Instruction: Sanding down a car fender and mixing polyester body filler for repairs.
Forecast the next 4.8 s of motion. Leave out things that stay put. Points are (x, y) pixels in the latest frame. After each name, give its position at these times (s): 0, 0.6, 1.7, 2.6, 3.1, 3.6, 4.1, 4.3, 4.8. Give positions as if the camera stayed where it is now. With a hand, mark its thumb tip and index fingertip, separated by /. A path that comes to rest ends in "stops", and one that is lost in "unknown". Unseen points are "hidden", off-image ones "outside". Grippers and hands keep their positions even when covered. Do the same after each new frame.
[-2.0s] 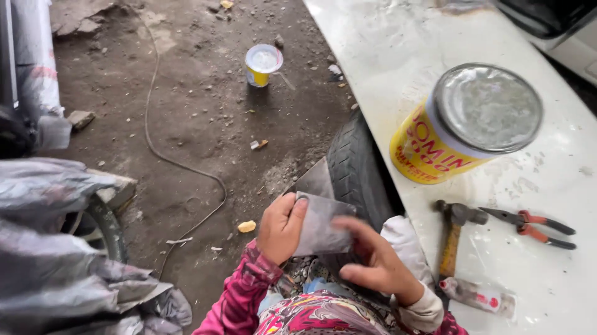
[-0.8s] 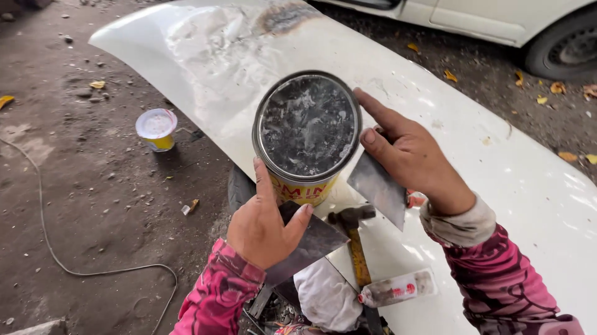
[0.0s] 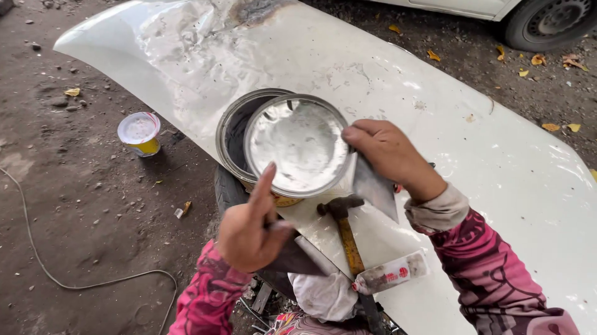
yellow body filler can: (266, 154) (266, 154) (262, 277) (231, 318) (234, 326) (223, 308) (240, 308) (235, 304) (228, 296)
round metal can lid: (298, 145) (356, 186) stops
flat metal spreader: (375, 188) (419, 216) (352, 265) (376, 310) hidden hidden hidden hidden hidden
flat metal spreader: (297, 259) (222, 197) outside outside outside hidden hidden hidden hidden
left hand: (291, 220)/(265, 165) (220, 131)/(236, 131) (196, 326)/(179, 254) outside/(161, 299) outside/(177, 331) outside/(149, 311) outside/(176, 321) outside/(171, 317) outside/(157, 314)
right hand: (346, 136)/(345, 149) (402, 171)/(399, 179) (297, 227)/(278, 222) (398, 317)/(389, 290) outside outside/(210, 334) (236, 332)/(233, 312) outside/(268, 322) outside

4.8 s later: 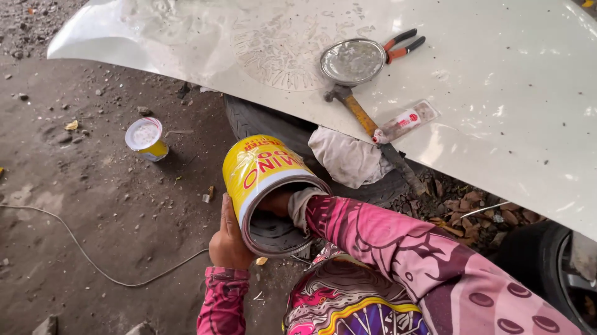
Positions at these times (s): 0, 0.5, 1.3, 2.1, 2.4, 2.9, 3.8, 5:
yellow body filler can: (273, 194) (267, 195) (259, 189) (278, 124) (280, 49) (281, 57) stops
flat metal spreader: hidden hidden (254, 189) (359, 123) (353, 24) (343, 1) (272, 144) (251, 181)
flat metal spreader: hidden hidden (263, 254) (288, 199) (281, 127) (291, 148) (238, 193) (241, 223)
left hand: (252, 222)/(222, 198) (253, 224)/(215, 196) (252, 220)/(234, 200) (299, 168)/(251, 127) (287, 89)/(235, 51) (274, 115)/(252, 117) (210, 204)/(221, 194) (218, 225)/(221, 211)
right hand: (328, 233)/(318, 228) (251, 173)/(240, 176) (265, 176)/(256, 169) (385, 112)/(354, 105) (376, 13)/(347, 7) outside (285, 135)/(270, 116) (279, 200)/(249, 193)

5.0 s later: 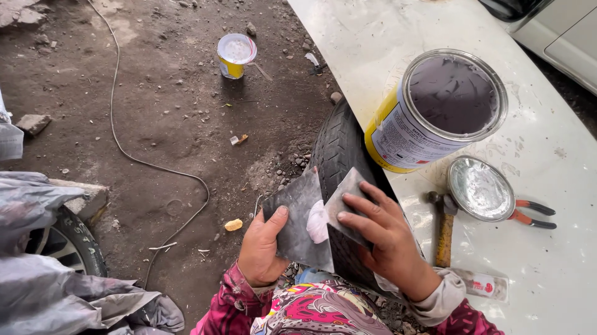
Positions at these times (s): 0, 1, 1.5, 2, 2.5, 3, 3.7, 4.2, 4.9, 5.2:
round metal can lid: (480, 188) (480, 188) (480, 188) (480, 188) (480, 188) (480, 188) (551, 121) (460, 92) stops
flat metal spreader: (349, 203) (352, 255) (345, 201) (343, 200) (353, 211) (376, 192) (325, 179) (337, 183) (371, 191) (378, 193)
flat metal spreader: (300, 221) (311, 241) (291, 209) (294, 212) (308, 220) (355, 249) (319, 232) (329, 233) (355, 234) (366, 239)
small hardener tube with red label: (482, 285) (482, 285) (482, 285) (482, 285) (482, 285) (482, 285) (482, 285) (482, 285) (471, 276) (447, 271)
left hand: (282, 207)/(291, 196) (292, 217)/(305, 208) (267, 205)/(274, 193) (269, 201)/(278, 186) (290, 207)/(302, 194) (338, 232)/(350, 228) (301, 219)/(309, 211) (311, 219)/(322, 214) (341, 218)/(351, 217) (351, 223)/(361, 219)
right hand: (354, 236)/(343, 214) (361, 232)/(345, 229) (354, 218)/(351, 186) (350, 233)/(334, 208) (365, 244)/(347, 223) (429, 220)/(426, 202) (561, 160)/(570, 146) (467, 137)/(453, 118) (476, 289)/(474, 252) (448, 283)/(448, 244)

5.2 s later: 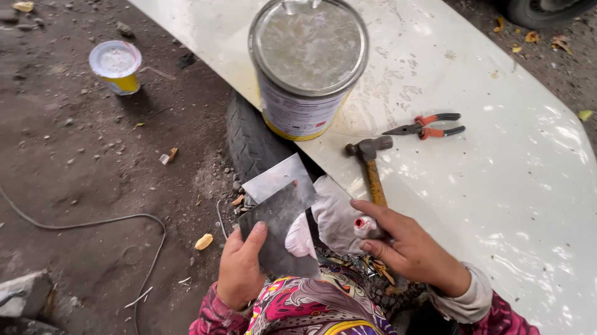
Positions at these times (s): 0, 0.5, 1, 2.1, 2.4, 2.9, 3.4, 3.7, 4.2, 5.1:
flat metal spreader: (277, 181) (265, 197) (267, 200) (231, 184) (198, 180) (219, 183) (212, 177) (188, 197) (209, 274) outside
flat metal spreader: (280, 233) (276, 253) (281, 253) (258, 231) (244, 219) (257, 218) (236, 218) (221, 243) (264, 320) outside
small hardener tube with red label: (368, 227) (330, 221) (325, 217) (318, 217) (312, 221) (307, 217) (335, 194) (354, 209) (337, 253) hidden
left hand: (259, 224)/(269, 214) (261, 243)/(273, 236) (270, 245)/(279, 234) (245, 234)/(249, 218) (227, 233)/(230, 218) (245, 236)/(237, 217) (213, 225)/(221, 213) (208, 256)/(210, 239) (236, 329)/(238, 302) outside
right hand: (365, 244)/(357, 204) (328, 227)/(318, 211) (319, 220)/(313, 212) (316, 218)/(311, 214) (311, 222)/(305, 219) (307, 218)/(301, 215) (335, 204)/(324, 188) (369, 208)/(348, 186) (243, 273)/(222, 249) outside

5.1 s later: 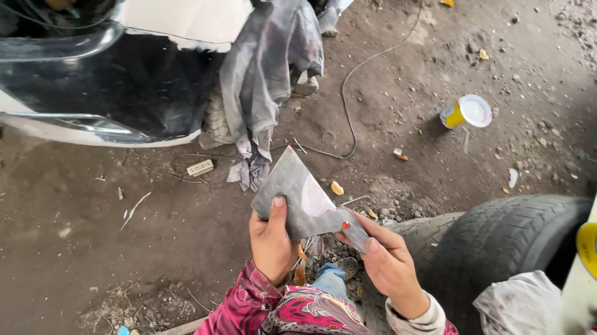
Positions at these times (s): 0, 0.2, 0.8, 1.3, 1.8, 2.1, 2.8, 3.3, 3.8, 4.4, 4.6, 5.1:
flat metal spreader: (353, 231) (340, 235) (325, 225) (308, 214) (304, 223) (305, 196) (301, 218) (296, 209) (298, 211) (299, 204) (299, 215) (332, 167)
flat metal spreader: (297, 197) (279, 206) (248, 213) (265, 211) (259, 217) (273, 213) (250, 213) (254, 203) (255, 204) (277, 206) (275, 204) (268, 192)
left hand: (278, 200)/(283, 189) (260, 210)/(264, 197) (239, 224)/(241, 213) (260, 221)/(263, 214) (244, 218)/(248, 207) (259, 227)/(258, 211) (237, 218)/(238, 205) (247, 216)/(245, 206) (252, 216)/(251, 207) (266, 221)/(263, 207) (272, 222)/(268, 204) (253, 198)/(249, 188)
right hand: (373, 242)/(354, 215) (362, 241)/(342, 219) (320, 259)/(308, 237) (303, 248)/(292, 227) (305, 245)/(293, 220) (307, 228)/(299, 201) (310, 238)/(298, 219) (297, 244)/(284, 227) (297, 249)/(283, 232) (301, 235)/(293, 215) (302, 252)/(291, 237) (337, 196)/(323, 181)

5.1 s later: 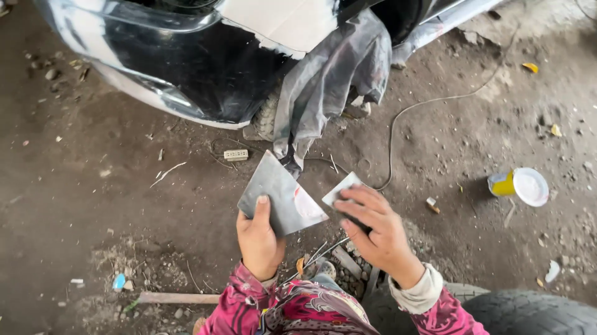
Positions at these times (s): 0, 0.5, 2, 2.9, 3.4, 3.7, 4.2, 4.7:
flat metal spreader: (347, 197) (365, 174) (266, 188) (234, 192) (236, 195) (251, 191) (237, 191) (241, 189)
flat metal spreader: (280, 197) (307, 175) (223, 188) (200, 187) (206, 188) (192, 189) (183, 187) (198, 188)
left hand: (264, 197)/(265, 187) (301, 182)/(296, 174) (201, 196)/(203, 185) (193, 193)/(198, 188) (198, 194)/(203, 187) (178, 198)/(180, 187) (184, 204)/(180, 189) (188, 199)/(189, 190)
right hand: (341, 227)/(334, 207) (359, 208)/(347, 193) (269, 211)/(259, 193) (234, 229)/(220, 214) (243, 229)/(232, 213) (248, 217)/(240, 198) (246, 228)/(234, 213) (248, 220)/(241, 201)

